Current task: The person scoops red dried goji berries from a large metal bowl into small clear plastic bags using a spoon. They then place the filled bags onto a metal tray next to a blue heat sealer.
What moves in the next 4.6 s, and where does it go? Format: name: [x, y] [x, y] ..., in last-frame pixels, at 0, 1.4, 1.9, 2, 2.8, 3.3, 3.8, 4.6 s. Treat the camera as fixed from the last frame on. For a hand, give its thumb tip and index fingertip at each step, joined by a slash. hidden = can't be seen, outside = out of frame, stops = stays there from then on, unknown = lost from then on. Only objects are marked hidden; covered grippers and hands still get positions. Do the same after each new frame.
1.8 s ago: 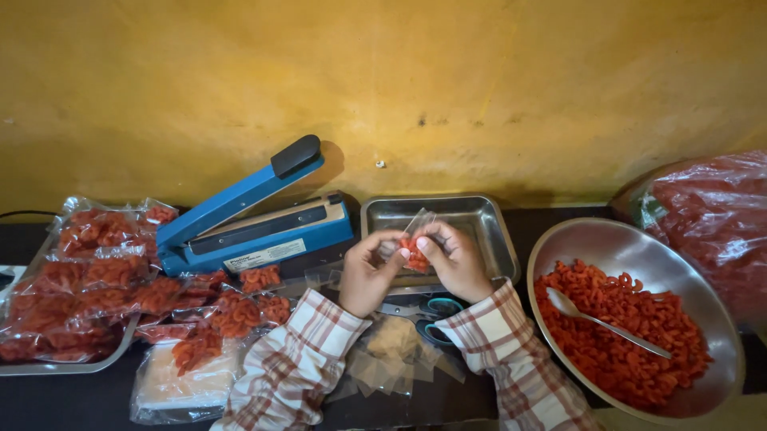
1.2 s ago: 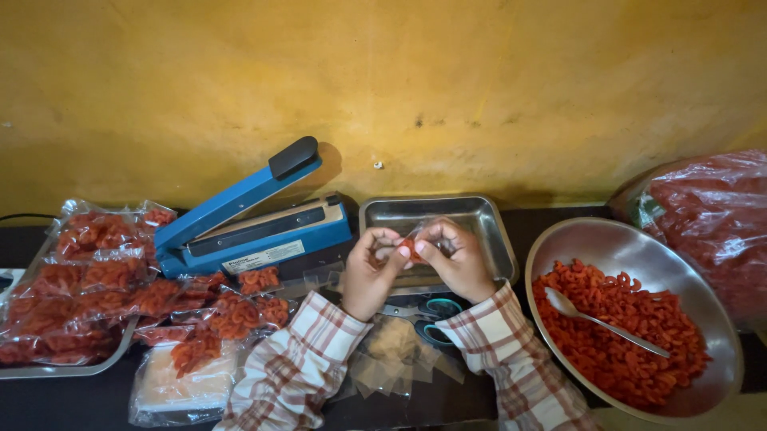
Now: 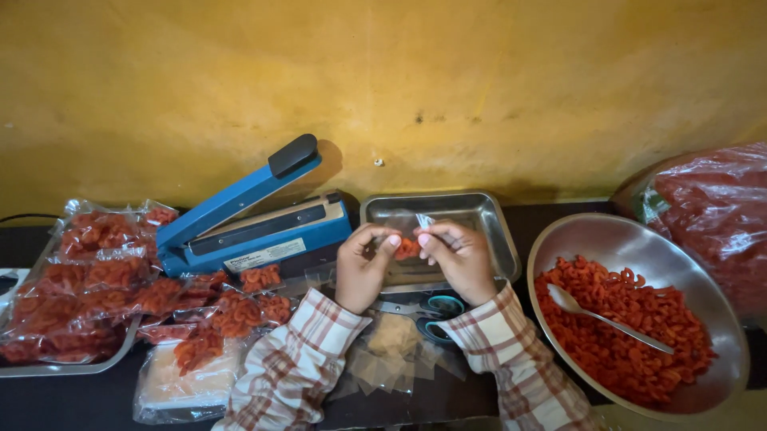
left hand: [397, 240]/[399, 238] [386, 236]/[398, 235] [390, 241]/[385, 215] [390, 240]/[384, 210] [385, 233]/[387, 225] [384, 237]/[392, 257] [392, 242]/[388, 231] [391, 262]/[387, 253]
right hand: [423, 240]/[419, 235] [427, 234]/[421, 234] [425, 236]/[431, 218] [422, 237]/[426, 219] [426, 232]/[421, 227] [430, 229]/[424, 227] [414, 238]/[413, 229] [418, 255]/[407, 252]

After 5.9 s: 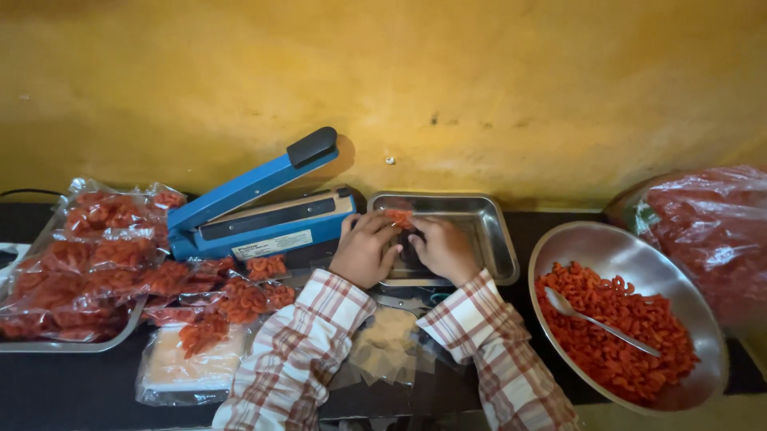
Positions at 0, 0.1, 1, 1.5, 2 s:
left hand: [396, 250]/[397, 230] [396, 248]/[396, 227] [369, 400]/[367, 386] [368, 369]/[365, 357] [324, 343]/[320, 335]
right hand: [411, 237]/[410, 220] [413, 235]/[411, 221] [374, 402]/[370, 388] [384, 373]/[381, 358] [349, 355]/[360, 346]

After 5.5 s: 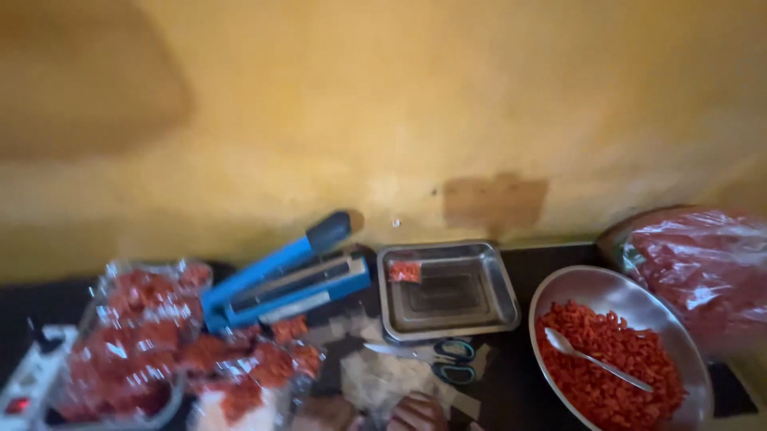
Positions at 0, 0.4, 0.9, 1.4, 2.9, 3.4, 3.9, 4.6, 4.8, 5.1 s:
small clear bag of red berries: hidden hidden hidden hidden hidden hidden hidden hidden [285, 397] [320, 375]
strip of sealed berry packets: [266, 374] [266, 374] [266, 374] [266, 374] [266, 374] [269, 363] [284, 334] stops
left hand: [356, 421]/[345, 423] [373, 402]/[364, 397] [392, 334]/[387, 331] [408, 336]/[400, 339] outside/[249, 421] [253, 413]/[235, 402] outside outside/[223, 427] [283, 422]/[259, 401] [305, 387]/[295, 371]
right hand: [393, 427]/[406, 423] outside [419, 325]/[420, 325] [428, 361]/[443, 361] [314, 412]/[302, 406] [293, 419]/[294, 406] outside/[274, 412] [291, 413]/[280, 418] [288, 386]/[287, 386] [334, 350]/[342, 353]

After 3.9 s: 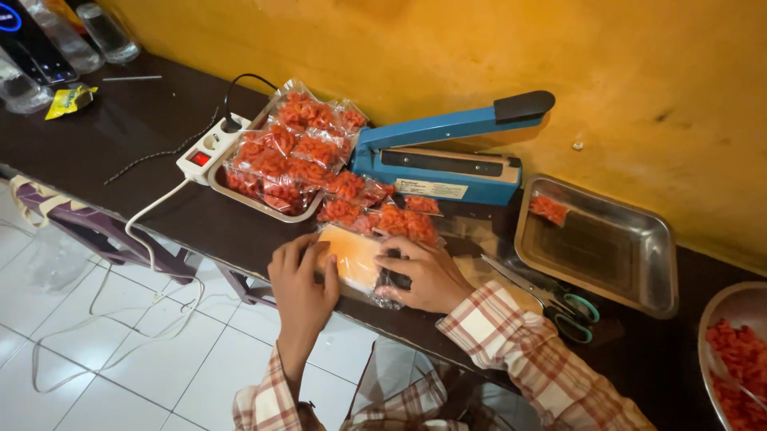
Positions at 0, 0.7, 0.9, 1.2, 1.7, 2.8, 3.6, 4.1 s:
small clear bag of red berries: hidden hidden [404, 253] [451, 252] [592, 332] outside outside outside
metal spoon: [741, 388] [741, 388] [741, 388] [741, 388] [741, 388] [746, 377] outside [766, 361]
left hand: [331, 256]/[325, 242] [342, 254]/[339, 242] [399, 271]/[388, 237] [436, 252]/[432, 232] [593, 325]/[602, 310] outside outside outside
right hand: [381, 295]/[378, 264] [391, 276]/[381, 273] [412, 244]/[411, 244] [474, 238]/[477, 247] [614, 343]/[602, 328] outside outside outside

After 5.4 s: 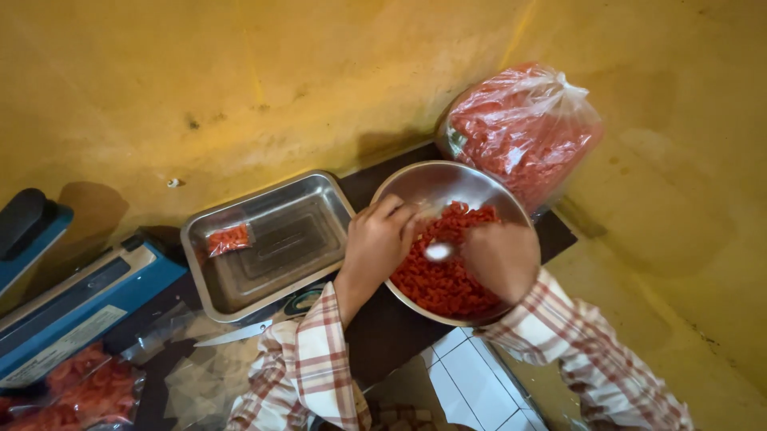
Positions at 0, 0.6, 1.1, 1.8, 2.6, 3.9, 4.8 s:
small clear bag of red berries: [423, 218] [421, 223] [435, 235] [430, 235] [327, 312] [267, 279] [259, 281]
metal spoon: [455, 251] [469, 250] [491, 233] [500, 220] [364, 269] [300, 256] [287, 265]
left hand: [416, 218]/[416, 213] [407, 225]/[417, 213] [420, 243]/[430, 236] [428, 234]/[424, 228] [316, 314]/[325, 304] [253, 308]/[251, 288] [248, 300]/[257, 292]
right hand: [472, 245]/[482, 253] [484, 250]/[484, 247] [503, 235]/[505, 233] [507, 223]/[519, 224] [359, 289]/[355, 288] [282, 273]/[283, 277] [277, 292]/[269, 281]

